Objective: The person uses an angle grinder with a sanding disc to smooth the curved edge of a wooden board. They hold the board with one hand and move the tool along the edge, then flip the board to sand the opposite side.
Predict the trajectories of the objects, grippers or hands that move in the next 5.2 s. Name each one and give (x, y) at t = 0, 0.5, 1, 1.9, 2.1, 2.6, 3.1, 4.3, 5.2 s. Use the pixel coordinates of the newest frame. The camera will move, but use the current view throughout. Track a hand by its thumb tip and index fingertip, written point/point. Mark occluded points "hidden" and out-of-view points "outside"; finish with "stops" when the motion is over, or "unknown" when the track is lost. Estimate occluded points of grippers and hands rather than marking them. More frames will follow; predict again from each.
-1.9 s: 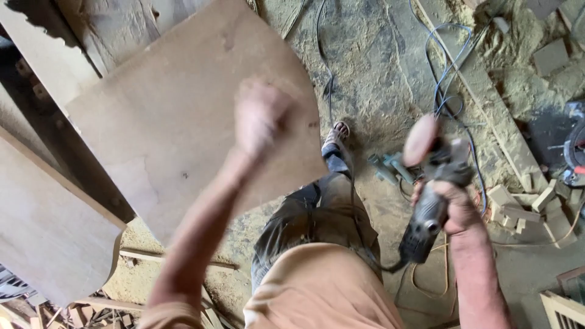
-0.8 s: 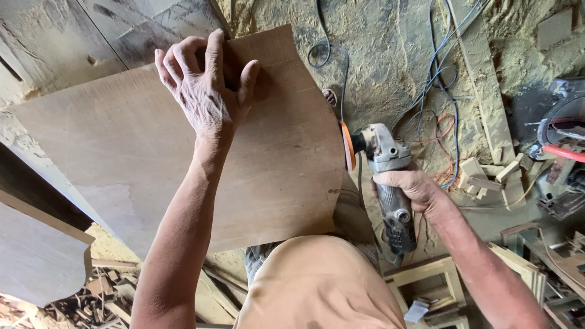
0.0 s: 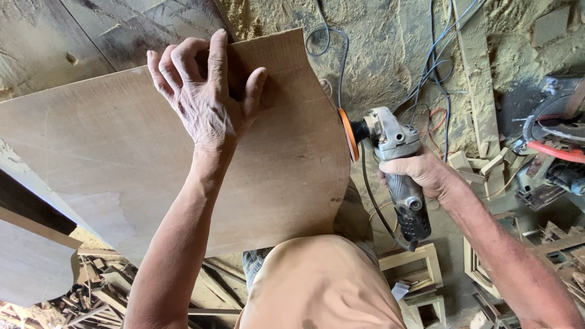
grey angle grinder with orange sanding disc: (399, 160) (405, 147) (402, 137) (403, 117) (405, 118) (408, 123) (406, 132) (398, 173) (364, 216)
plywood board with curved edge: (201, 151) (196, 149) (196, 147) (193, 149) (193, 148) (194, 148) (198, 144) (213, 147) (228, 154)
left hand: (263, 65)/(222, 33) (264, 65)/(222, 32) (264, 66)/(222, 34) (263, 67)/(222, 34) (263, 67)/(221, 33) (262, 67)/(222, 34) (262, 66)/(222, 34) (263, 65)/(225, 32) (269, 75)/(235, 32)
right hand: (383, 171)/(382, 158) (387, 162)/(383, 139) (384, 152)/(386, 143) (385, 134)/(371, 108) (388, 135)/(380, 116) (392, 143)/(391, 134) (390, 147)/(383, 127) (383, 183)/(382, 169) (349, 222)/(347, 204)

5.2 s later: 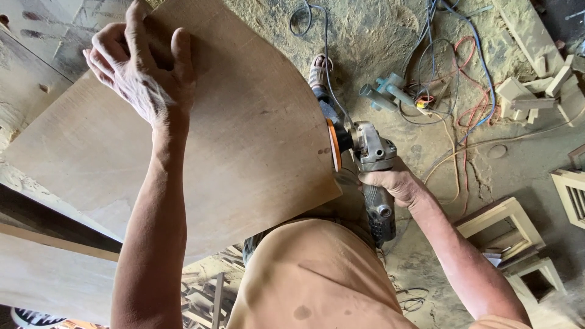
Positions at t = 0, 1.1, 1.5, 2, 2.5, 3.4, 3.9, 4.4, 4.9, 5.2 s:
grey angle grinder with orange sanding disc: (376, 168) (378, 139) (381, 122) (380, 90) (363, 53) (350, 18) (357, 22) (346, 11) (353, 24) (351, 23)
plywood board with curved edge: (187, 131) (168, 120) (161, 116) (151, 117) (142, 113) (131, 132) (127, 135) (124, 135) stops
left hand: (183, 31)/(140, 3) (174, 23)/(136, 2) (173, 20)/(136, 4) (170, 20)/(135, 3) (172, 21)/(132, 1) (175, 25)/(133, 9) (169, 22)/(128, 7) stops
right hand: (359, 179)/(354, 161) (362, 152)/(362, 136) (365, 137)/(353, 88) (363, 108)/(357, 89) (351, 73)/(350, 62) (343, 42)/(323, 30) (351, 48)/(346, 37) (337, 38)/(311, 21) (347, 52)/(330, 37) (343, 51)/(329, 38)

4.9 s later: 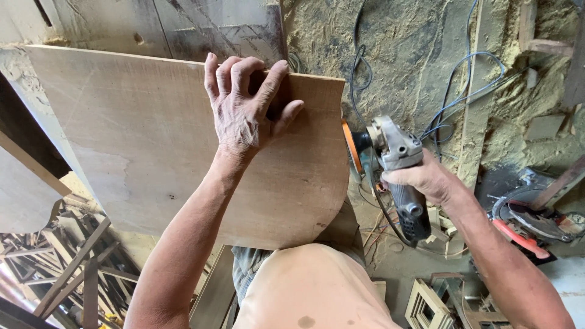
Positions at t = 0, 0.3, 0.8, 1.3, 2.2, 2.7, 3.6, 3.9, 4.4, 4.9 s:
grey angle grinder with orange sanding disc: (401, 168) (402, 169) (398, 159) (403, 165) (398, 191) (397, 141) (402, 165) (401, 176) (394, 145) (399, 164)
right hand: (387, 182)/(381, 159) (385, 181)/(380, 160) (381, 172)/(382, 109) (386, 177)/(385, 118) (381, 203)/(378, 174) (379, 152)/(381, 132) (385, 177)/(378, 139) (385, 188)/(389, 173) (376, 156)/(377, 132) (383, 177)/(377, 154)

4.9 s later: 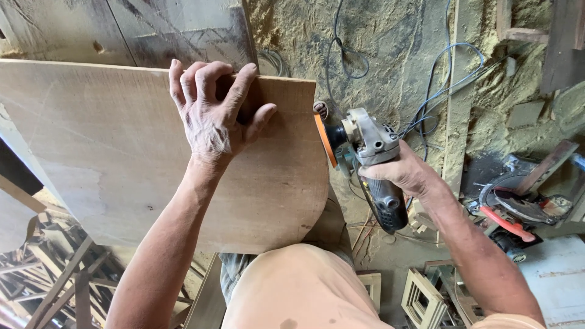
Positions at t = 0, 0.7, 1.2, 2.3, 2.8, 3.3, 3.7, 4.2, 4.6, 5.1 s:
grey angle grinder with orange sanding disc: (379, 163) (376, 197) (343, 240) (371, 179) (369, 144) (370, 157) (364, 209) (325, 246) (324, 237) (323, 236)
plywood board with curved edge: (166, 155) (182, 162) (197, 172) (188, 170) (190, 166) (183, 163) (195, 167) (191, 153) (194, 152) (197, 151)
left hand: (275, 100)/(252, 67) (277, 99)/(253, 66) (275, 104)/(252, 70) (272, 108)/(252, 68) (273, 107)/(251, 70) (273, 102)/(249, 65) (276, 102)/(252, 68) (266, 91)/(235, 91) unknown
right hand: (363, 176)/(357, 153) (360, 206)/(358, 183) (328, 244)/(334, 222) (348, 184)/(353, 164) (343, 151)/(349, 133) (353, 168)/(355, 154) (351, 218)/(352, 202) (313, 247)/(316, 234) (312, 237)/(316, 229) (311, 237)/(316, 227)

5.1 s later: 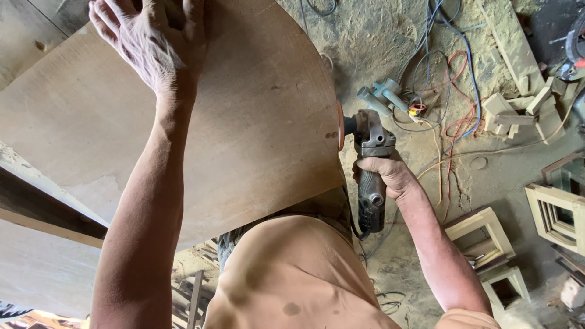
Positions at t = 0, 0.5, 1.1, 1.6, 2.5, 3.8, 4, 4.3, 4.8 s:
grey angle grinder with orange sanding disc: (373, 157) (375, 149) (378, 113) (413, 175) (389, 189) (389, 189) (390, 192) (395, 188) (386, 172)
plywood board with curved edge: (175, 108) (181, 103) (178, 98) (180, 114) (191, 150) (198, 150) (196, 148) stops
left hand: outside/(166, 18) outside outside (197, 9)/outside (244, 125)/(208, 96) (245, 127)/(212, 99) (244, 125)/(211, 96) (244, 130)/(209, 99) (245, 130)/(210, 99)
right hand: (359, 165)/(360, 153) (360, 157)/(360, 148) (365, 121)/(365, 107) (399, 185)/(397, 177) (379, 201)/(374, 194) (378, 201)/(377, 194) (379, 205)/(378, 198) (385, 201)/(378, 179) (374, 185)/(371, 175)

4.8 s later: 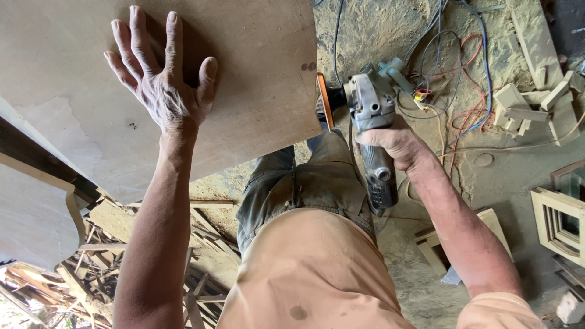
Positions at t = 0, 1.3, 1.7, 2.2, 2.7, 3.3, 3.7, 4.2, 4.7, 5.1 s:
grey angle grinder with orange sanding disc: (373, 129) (376, 145) (378, 149) (381, 152) (384, 162) (372, 107) (370, 125) (376, 149) (371, 142) (378, 145)
right hand: (359, 141)/(357, 132) (359, 157)/(358, 136) (362, 160)/(359, 148) (369, 163)/(368, 152) (373, 172)/(371, 163) (357, 116)/(353, 115) (356, 136)/(353, 129) (363, 162)/(361, 150) (357, 152)/(359, 142) (362, 156)/(361, 142)

